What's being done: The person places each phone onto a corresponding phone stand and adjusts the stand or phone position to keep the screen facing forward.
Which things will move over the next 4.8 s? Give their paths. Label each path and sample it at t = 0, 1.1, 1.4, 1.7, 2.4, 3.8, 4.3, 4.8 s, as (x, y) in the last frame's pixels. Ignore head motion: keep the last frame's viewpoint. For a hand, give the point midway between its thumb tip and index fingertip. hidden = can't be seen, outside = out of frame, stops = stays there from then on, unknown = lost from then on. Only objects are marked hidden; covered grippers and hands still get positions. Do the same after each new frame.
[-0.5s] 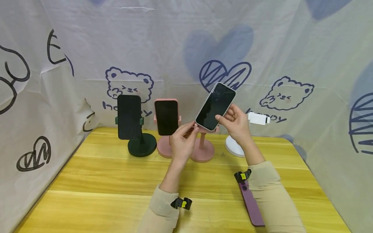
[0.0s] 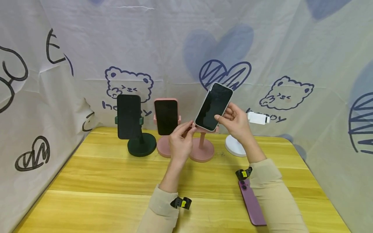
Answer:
white-edged smartphone: (214, 107) (209, 109) (209, 109) (208, 109) (208, 111) (208, 113) (208, 116) (206, 119)
right hand: (215, 111) (217, 96) (215, 92) (214, 91) (215, 94) (215, 98) (214, 100) (213, 103)

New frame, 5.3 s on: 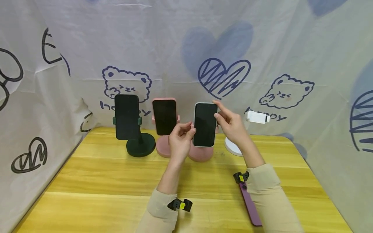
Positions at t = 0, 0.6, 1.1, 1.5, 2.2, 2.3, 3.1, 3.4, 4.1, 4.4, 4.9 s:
white phone stand: (248, 126) (248, 126) (248, 126) (248, 126) (243, 131) (243, 132) (235, 138) (235, 138) (240, 133) stops
left hand: (192, 126) (192, 125) (192, 125) (192, 124) (191, 125) (191, 125) (191, 124) (199, 122) (235, 120) stops
right hand: (211, 108) (212, 107) (243, 113) (258, 121) (241, 123) (241, 123) (233, 129) stops

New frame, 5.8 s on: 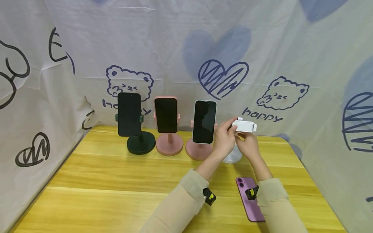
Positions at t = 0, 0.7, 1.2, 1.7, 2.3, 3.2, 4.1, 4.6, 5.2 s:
purple smartphone: (250, 202) (250, 202) (253, 202) (250, 195) (240, 173) (216, 149) (207, 135) (206, 135) (215, 135)
left hand: (232, 121) (232, 121) (232, 121) (232, 121) (228, 131) (206, 144) (194, 134) (193, 133) (196, 133)
right hand: (233, 131) (234, 167) (238, 184) (236, 181) (230, 160) (206, 146) (206, 141) (211, 138) (213, 140)

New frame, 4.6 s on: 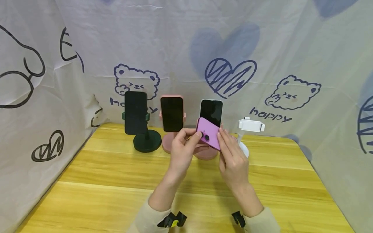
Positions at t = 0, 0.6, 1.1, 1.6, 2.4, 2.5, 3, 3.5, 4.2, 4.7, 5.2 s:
purple smartphone: (212, 135) (221, 135) (227, 135) (225, 136) (240, 128) (244, 124) (262, 105) (265, 101) (261, 105) stops
left hand: (199, 132) (202, 132) (210, 141) (207, 138) (212, 133) (215, 132) (232, 126) (238, 120) (238, 123) stops
right hand: (217, 138) (219, 140) (222, 138) (223, 139) (237, 132) (241, 128) (257, 110) (260, 104) (257, 108) stops

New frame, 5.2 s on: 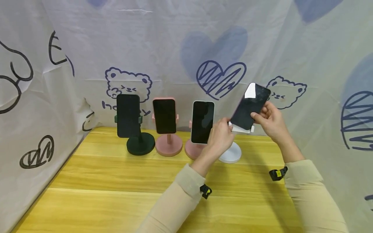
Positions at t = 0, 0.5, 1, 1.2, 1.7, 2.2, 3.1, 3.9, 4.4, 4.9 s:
purple smartphone: (251, 107) (247, 108) (244, 109) (244, 109) (244, 108) (244, 109) (245, 112) (246, 115) (245, 117) (244, 119)
right hand: (247, 109) (245, 109) (243, 109) (245, 105) (250, 90) (249, 92) (250, 95) (252, 99) (251, 101) (251, 103)

